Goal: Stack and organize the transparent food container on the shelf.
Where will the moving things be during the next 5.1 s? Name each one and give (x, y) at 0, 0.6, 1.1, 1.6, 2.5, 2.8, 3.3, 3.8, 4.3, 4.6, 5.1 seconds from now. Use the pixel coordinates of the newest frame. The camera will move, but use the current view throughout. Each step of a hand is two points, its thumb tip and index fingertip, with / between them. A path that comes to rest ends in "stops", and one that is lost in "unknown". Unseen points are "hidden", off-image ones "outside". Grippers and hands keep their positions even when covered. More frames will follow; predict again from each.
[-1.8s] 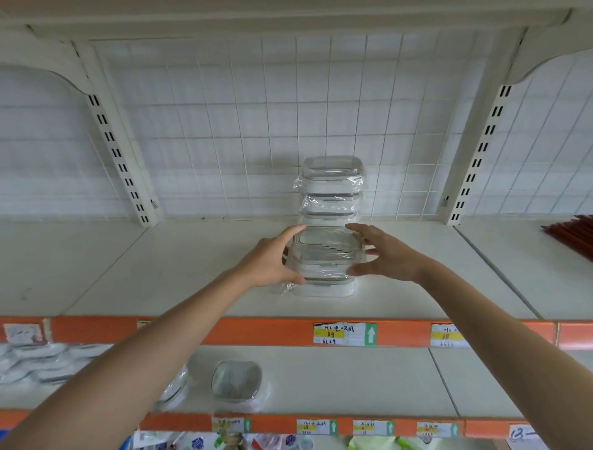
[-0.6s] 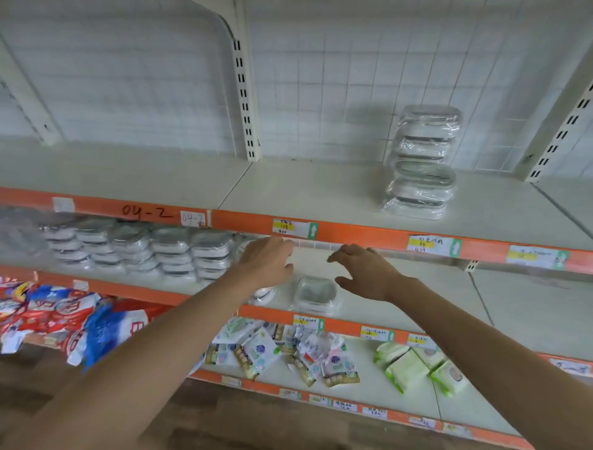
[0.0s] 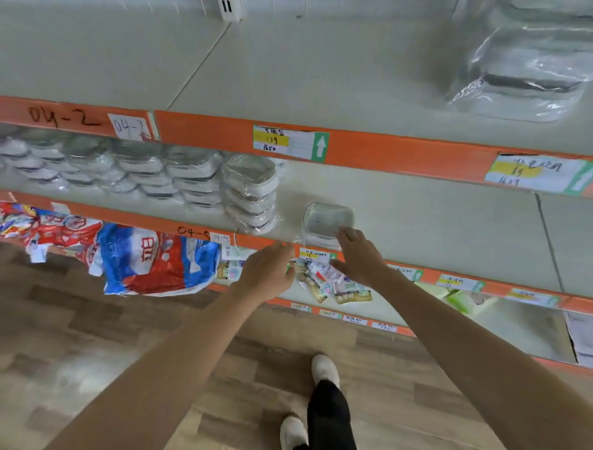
transparent food container: (327, 222) (330, 228) (386, 260) (393, 270) (336, 249) (385, 216) outside outside outside stops
transparent food container: (324, 238) (327, 233) (330, 228) (332, 228) (225, 228) (216, 165) (377, 7) outside outside outside outside
left hand: (292, 262)/(291, 252) (302, 250)/(301, 241) (325, 251)/(333, 216) (323, 240)/(333, 209) (232, 263)/(224, 193) (229, 204)/(213, 117) (393, 68)/outside outside outside outside outside
right hand: (329, 258)/(335, 227) (332, 246)/(348, 212) (380, 284)/(405, 256) (388, 292)/(415, 261) (339, 288)/(359, 223) (390, 266)/(417, 175) outside (582, 10)/outside outside outside outside

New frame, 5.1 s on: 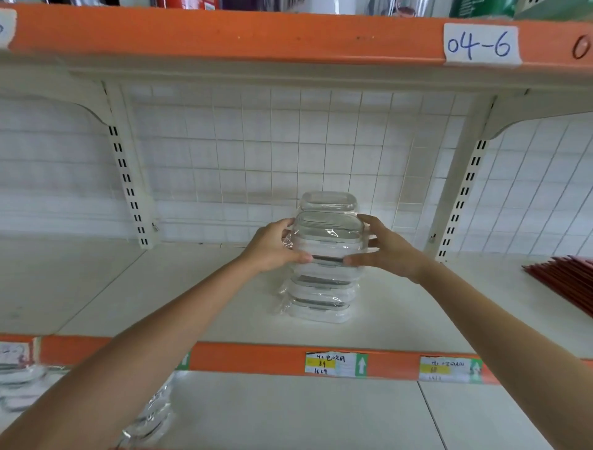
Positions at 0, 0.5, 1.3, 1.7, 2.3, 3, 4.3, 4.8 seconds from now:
transparent food container: (143, 374) (143, 374) (143, 374) (143, 374) (143, 374) (134, 374) (213, 418) (180, 443)
transparent food container: (141, 400) (141, 400) (141, 400) (141, 400) (141, 400) (141, 400) (141, 387) (105, 424)
left hand: (312, 260)/(305, 224) (314, 287)/(298, 280) (269, 311)/(275, 297) (158, 373)/(169, 349) outside (96, 437)/(98, 416) (125, 401)/(163, 368) outside/(124, 399)
right hand: (342, 261)/(350, 216) (343, 295)/(346, 262) (365, 315)/(362, 300) (245, 370)/(241, 344) outside/(103, 435) (127, 395)/(156, 351) (197, 441)/(226, 420) outside/(201, 434)

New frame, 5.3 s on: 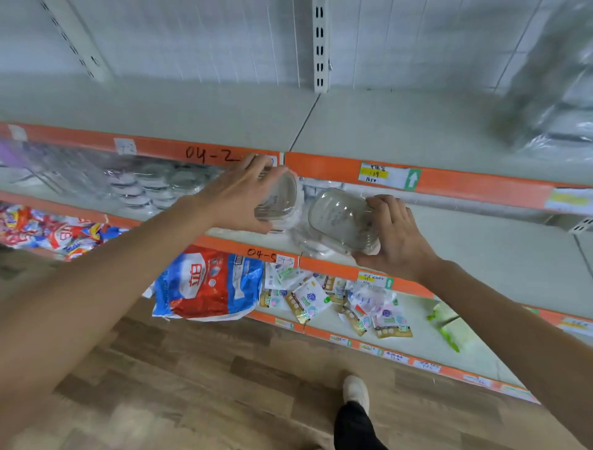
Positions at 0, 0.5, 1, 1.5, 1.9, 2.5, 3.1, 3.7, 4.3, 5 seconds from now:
transparent food container: (343, 221) (426, 142) (410, 122) (407, 114) (407, 114) (413, 114) (374, 91) (391, 119) (436, 105) (453, 94)
transparent food container: (273, 198) (321, 147) (393, 91) (404, 96) (414, 94) (420, 92) (441, 83) (395, 92) (444, 80) (460, 68)
left hand: (270, 226)/(281, 165) (341, 156)/(331, 112) (409, 102)/(408, 62) (397, 107)/(398, 61) (395, 115)/(397, 65) (400, 117)/(396, 67) (380, 80)/(365, 93) (374, 120)/(378, 74) (431, 105)/(419, 72) (437, 98)/(426, 76)
right hand: (358, 259)/(370, 209) (426, 164)/(453, 120) (420, 137)/(452, 72) (422, 103)/(424, 71) (439, 103)/(435, 74) (432, 99)/(435, 78) (431, 85)/(460, 57) (396, 101)/(402, 75) (457, 88)/(454, 60) (482, 81)/(476, 53)

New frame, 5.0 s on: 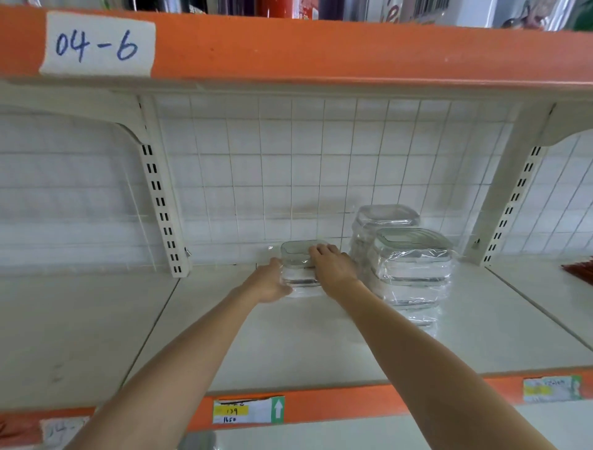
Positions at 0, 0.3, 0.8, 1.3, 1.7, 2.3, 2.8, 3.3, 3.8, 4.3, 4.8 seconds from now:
transparent food container: outside outside outside outside outside (184, 448) outside outside outside outside (276, 348)
transparent food container: outside outside outside outside outside outside outside outside outside outside (198, 358)
left hand: (291, 288)/(278, 264) (266, 305)/(259, 278) (247, 346)/(250, 326) outside outside outside outside/(195, 447) outside/(215, 446) outside outside (193, 387)/(217, 322)
right hand: (323, 269)/(312, 246) (322, 267)/(312, 244) (300, 326)/(287, 307) outside outside outside/(207, 421) outside outside outside outside (281, 378)/(292, 319)

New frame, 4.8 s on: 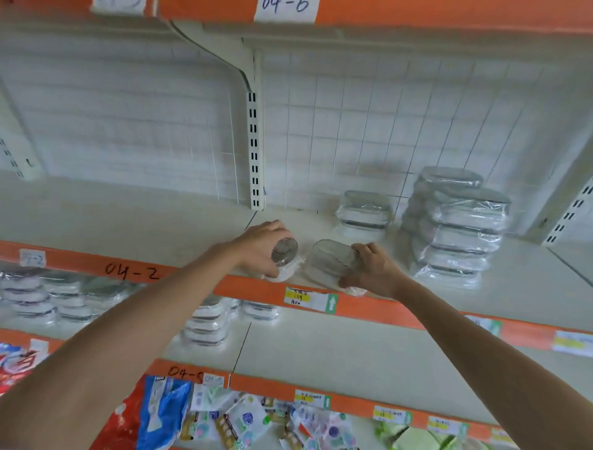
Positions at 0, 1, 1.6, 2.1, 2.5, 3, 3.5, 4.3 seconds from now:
transparent food container: (335, 264) (332, 249) (333, 252) (354, 198) (365, 189) (366, 192) (366, 203) (366, 203)
transparent food container: (277, 257) (258, 237) (270, 241) (292, 229) (304, 227) (302, 226) (321, 171) (368, 179)
left hand: (273, 274)/(292, 237) (273, 253)/(271, 216) (271, 255)/(287, 224) (292, 240)/(300, 213) (305, 240)/(309, 212) (304, 239)/(306, 213) (323, 185)/(319, 156) (356, 198)/(353, 160)
right hand: (336, 284)/(349, 247) (337, 269)/(344, 234) (327, 270)/(339, 228) (351, 218)/(361, 178) (364, 202)/(369, 175) (367, 203)/(367, 183) (367, 208)/(372, 175) (378, 185)/(377, 170)

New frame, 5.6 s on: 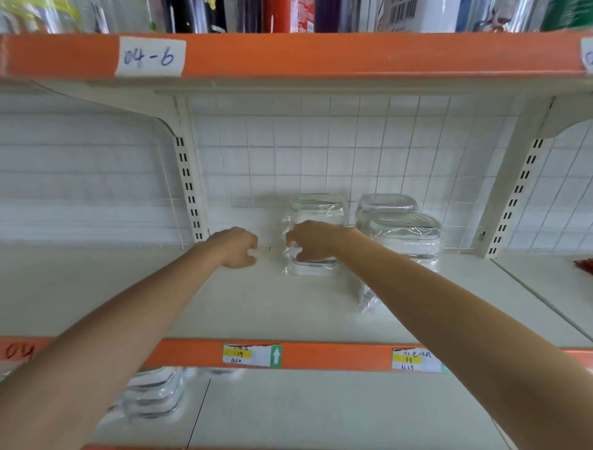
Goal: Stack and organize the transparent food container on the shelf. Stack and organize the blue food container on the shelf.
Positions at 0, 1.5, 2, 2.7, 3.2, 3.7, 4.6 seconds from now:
blue-lidded food container: hidden (194, 351) (194, 351) (206, 358) (207, 391) (200, 398) (247, 418)
blue-lidded food container: hidden (206, 358) (206, 358) (220, 371) (224, 412) (219, 422) (228, 396)
blue-lidded food container: hidden (209, 372) (209, 372) (223, 388) (226, 432) stops
left hand: (255, 257)/(255, 243) outside (173, 443)/(174, 418) (205, 380)/(202, 345) (200, 420)/(208, 384) (196, 429)/(211, 391) (217, 415)/(234, 375)
right hand: (296, 252)/(287, 242) outside/(187, 416) (222, 397)/(246, 373) (226, 393)/(245, 375) (237, 444)/(264, 399) (219, 417)/(238, 366) outside/(284, 401)

